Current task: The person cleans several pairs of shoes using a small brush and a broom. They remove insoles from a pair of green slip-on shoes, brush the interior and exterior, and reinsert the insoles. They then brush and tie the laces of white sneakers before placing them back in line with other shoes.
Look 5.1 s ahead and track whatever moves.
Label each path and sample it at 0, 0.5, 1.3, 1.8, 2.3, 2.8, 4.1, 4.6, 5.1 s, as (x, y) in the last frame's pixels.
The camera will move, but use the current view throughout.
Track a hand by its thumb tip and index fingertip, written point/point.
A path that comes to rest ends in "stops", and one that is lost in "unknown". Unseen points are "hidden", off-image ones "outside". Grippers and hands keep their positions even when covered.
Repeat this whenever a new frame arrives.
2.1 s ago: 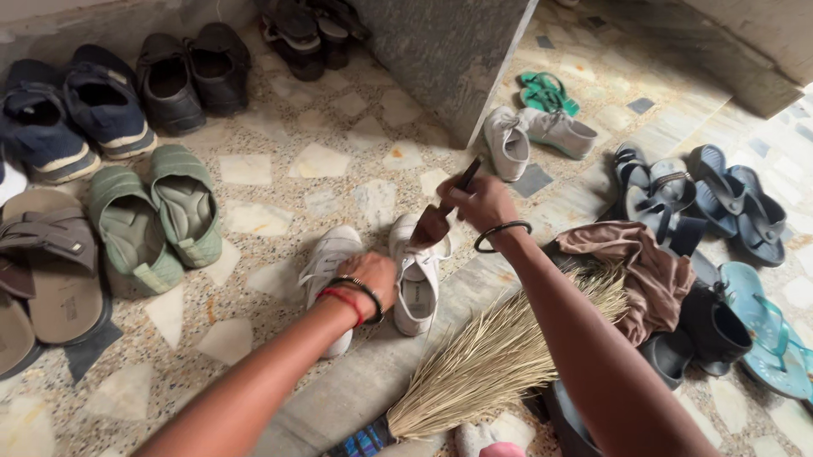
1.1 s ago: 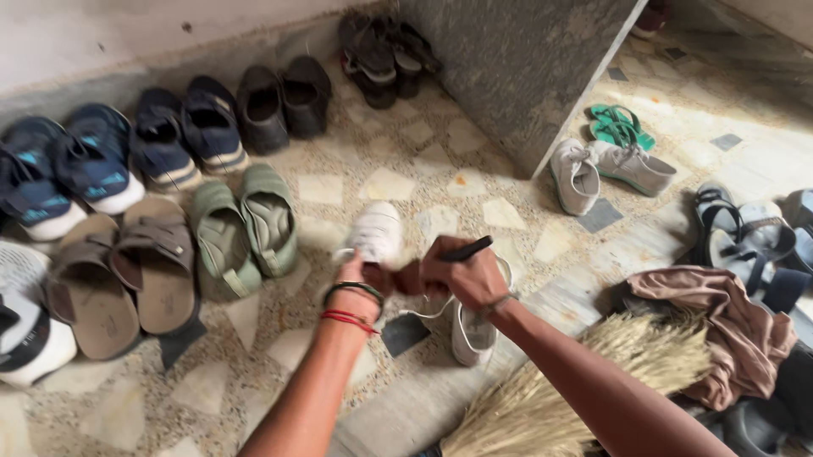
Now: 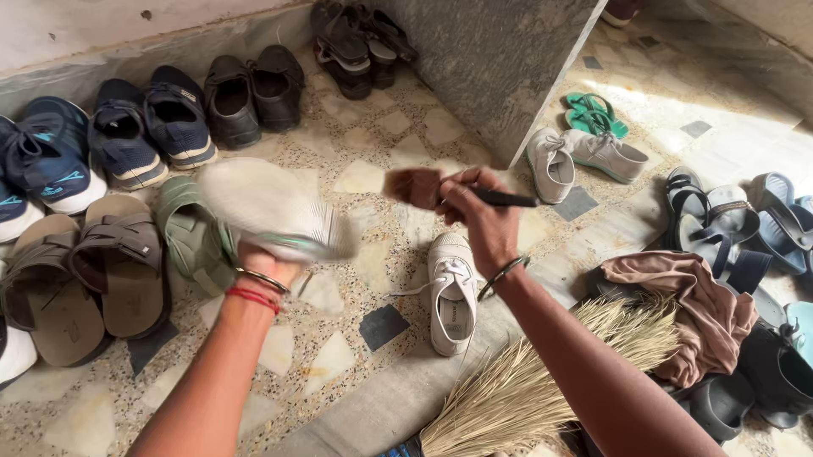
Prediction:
white lace-up sneaker: (273, 213) (326, 243) (362, 270) (366, 272) (364, 273) (363, 275) (358, 249) (375, 291) (375, 291)
white lace-up sneaker: (452, 292) (452, 292) (452, 292) (452, 292) (452, 292) (452, 292) (452, 292) (458, 278) (446, 249)
small paintbrush with dark handle: (455, 193) (470, 192) (384, 260) (405, 248) (388, 190) (388, 202) (487, 200) (527, 216) (491, 253)
left hand: (253, 211)/(280, 201) (302, 245)/(311, 250) (354, 308)/(352, 295) (391, 332)/(374, 325) (392, 333)/(377, 330) (394, 331)/(378, 328) (383, 246)/(371, 261) (451, 271)/(459, 286) (406, 244)/(431, 251)
right hand: (448, 187)/(451, 186) (464, 183)/(467, 184) (379, 246)/(380, 252) (412, 222)/(407, 238) (385, 190)/(387, 205) (378, 189)/(382, 194) (490, 189)/(479, 191) (524, 203)/(517, 206) (499, 226)/(493, 236)

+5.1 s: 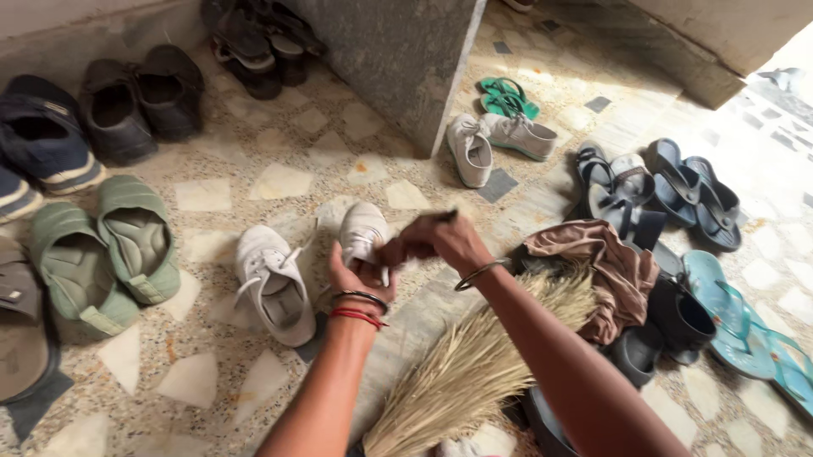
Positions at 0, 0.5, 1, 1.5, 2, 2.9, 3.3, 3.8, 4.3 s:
white lace-up sneaker: (365, 241) (324, 191) (284, 175) (265, 162) (274, 189) (265, 184) (275, 180) (252, 178) (319, 149)
small paintbrush with dark handle: (414, 240) (388, 232) (376, 187) (364, 162) (449, 151) (328, 215) (287, 281) (430, 112) (389, 157)
left hand: (334, 243)/(361, 246) (278, 169)/(329, 177) (261, 180)/(272, 171) (243, 180)/(250, 175) (267, 163)/(274, 190) (307, 221)/(307, 208) (315, 213)/(314, 201) (302, 189)/(305, 179) (273, 161)/(280, 162)
right hand: (418, 213)/(414, 223) (390, 217)/(378, 223) (381, 183)/(370, 186) (363, 183)/(352, 173) (447, 161)/(446, 148) (335, 222)/(322, 211) (283, 304)/(272, 295) (422, 112)/(416, 101) (393, 158)/(385, 154)

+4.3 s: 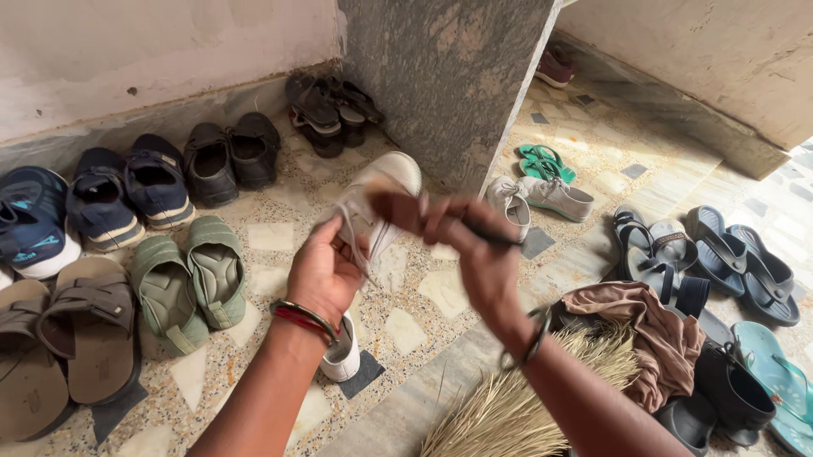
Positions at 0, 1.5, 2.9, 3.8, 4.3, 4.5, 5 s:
white lace-up sneaker: (375, 209) (411, 339) (427, 344) (414, 349) (401, 344) (400, 337) (415, 345)
small paintbrush with dark handle: (438, 221) (472, 284) stops
left hand: (333, 218)/(339, 219) (402, 311)/(400, 296) (416, 316)/(416, 313) (404, 331)/(409, 330) (417, 365)/(411, 368) (415, 375)/(407, 375) (432, 316)/(438, 294)
right hand: (441, 222)/(435, 217) (426, 335)/(438, 314) (420, 299)/(419, 307) (436, 309)/(440, 322) (422, 311)/(437, 309) (409, 349)/(412, 361) (408, 351)/(406, 359)

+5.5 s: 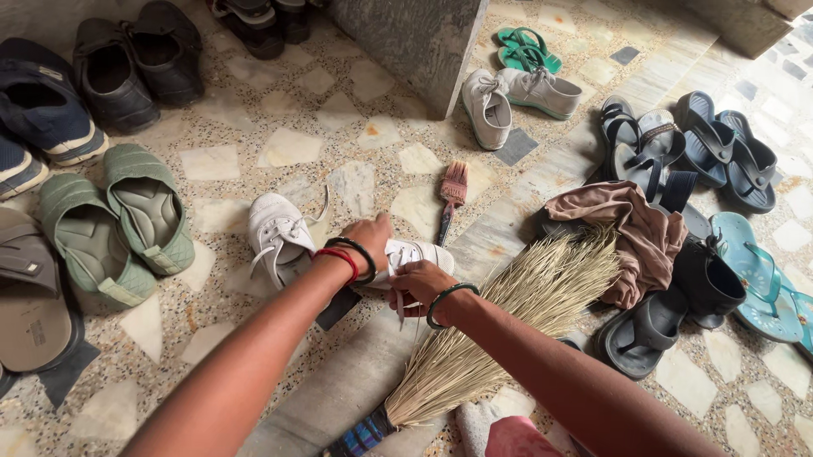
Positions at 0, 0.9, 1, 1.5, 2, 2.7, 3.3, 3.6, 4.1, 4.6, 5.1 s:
white lace-up sneaker: (281, 240) (281, 240) (281, 240) (281, 240) (281, 240) (281, 240) (281, 240) (281, 240) (281, 240) (281, 240) (287, 259)
white lace-up sneaker: (399, 264) (402, 263) (402, 262) (396, 263) (398, 268) (399, 263) (387, 270) (384, 272) (377, 270) (374, 265) (397, 171)
left hand: (383, 252)/(383, 231) (387, 258)/(385, 250) (384, 258)/(383, 250) (384, 252)/(371, 240) (399, 257)/(398, 258) (388, 241)/(378, 238) (387, 244)/(383, 256) (386, 249)/(380, 257) (384, 251)/(377, 253) (385, 216)/(380, 212) (269, 245)/(263, 241)
right hand: (390, 277)/(389, 286) (394, 265)/(384, 275) (394, 260)/(382, 269) (391, 269)/(384, 276) (405, 251)/(404, 256) (392, 229)/(394, 235) (394, 262)/(399, 253) (388, 254)/(399, 251) (396, 259)/(408, 254) (390, 283)/(405, 251) (359, 208)/(335, 193)

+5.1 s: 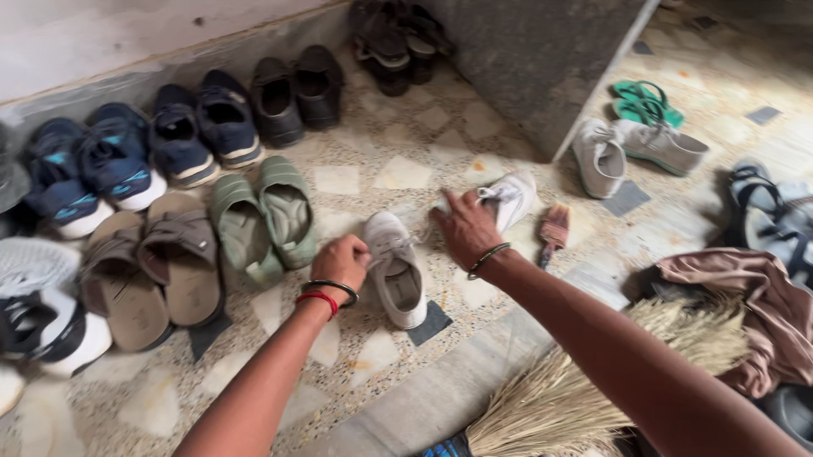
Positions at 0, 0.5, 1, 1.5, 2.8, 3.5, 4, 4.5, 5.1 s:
white lace-up sneaker: (395, 269) (388, 285) (397, 327) (397, 313) (435, 295) (432, 296) (425, 296) (423, 307) (409, 322)
left hand: (367, 255)/(363, 251) (390, 257)/(388, 269) (413, 290)/(407, 286) (403, 269)/(406, 277) (436, 286)/(432, 284) (399, 282)/(408, 280) (401, 301)/(410, 297) (425, 303)/(418, 298) (405, 304)/(404, 288)
right hand: (452, 235)/(432, 218) (412, 293)/(420, 298) (422, 263)/(424, 267) (423, 267)/(418, 251) (431, 311)/(417, 321) (432, 329)/(425, 328) (434, 330)/(427, 328) (427, 307)/(418, 315) (430, 312)/(437, 323)

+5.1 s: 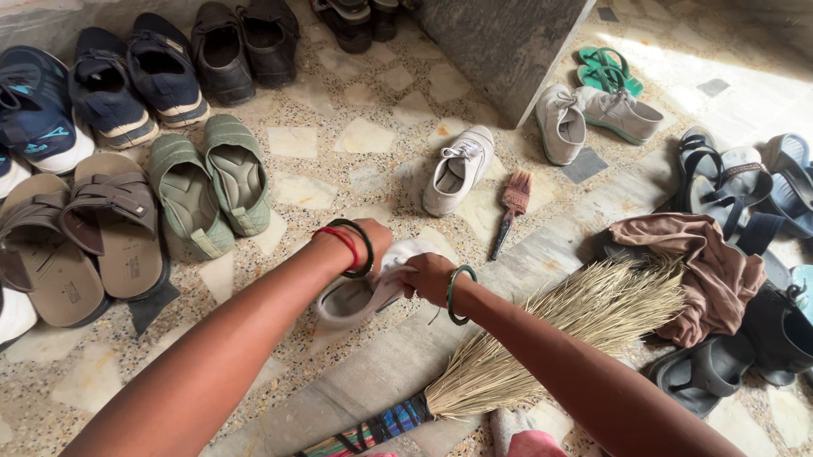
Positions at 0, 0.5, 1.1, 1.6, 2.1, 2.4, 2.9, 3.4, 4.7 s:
white lace-up sneaker: (375, 287) (380, 252) (377, 263) (379, 260) (382, 253) (381, 253) (371, 262) (369, 260) (362, 259)
left hand: (372, 271)/(371, 255) (384, 247)/(381, 245) (376, 248)/(374, 241) (375, 244)/(370, 234) (361, 229)/(368, 221) (360, 224)/(360, 227) (353, 239)/(355, 229) (349, 240)/(352, 237) (363, 231)/(370, 231)
right hand: (397, 278)/(404, 290) (378, 283)/(386, 280) (369, 236)/(381, 260) (375, 230)/(388, 248) (379, 218)/(386, 226) (387, 211)/(388, 207) (374, 251)/(378, 246) (373, 252)/(379, 246) (381, 250)/(390, 250)

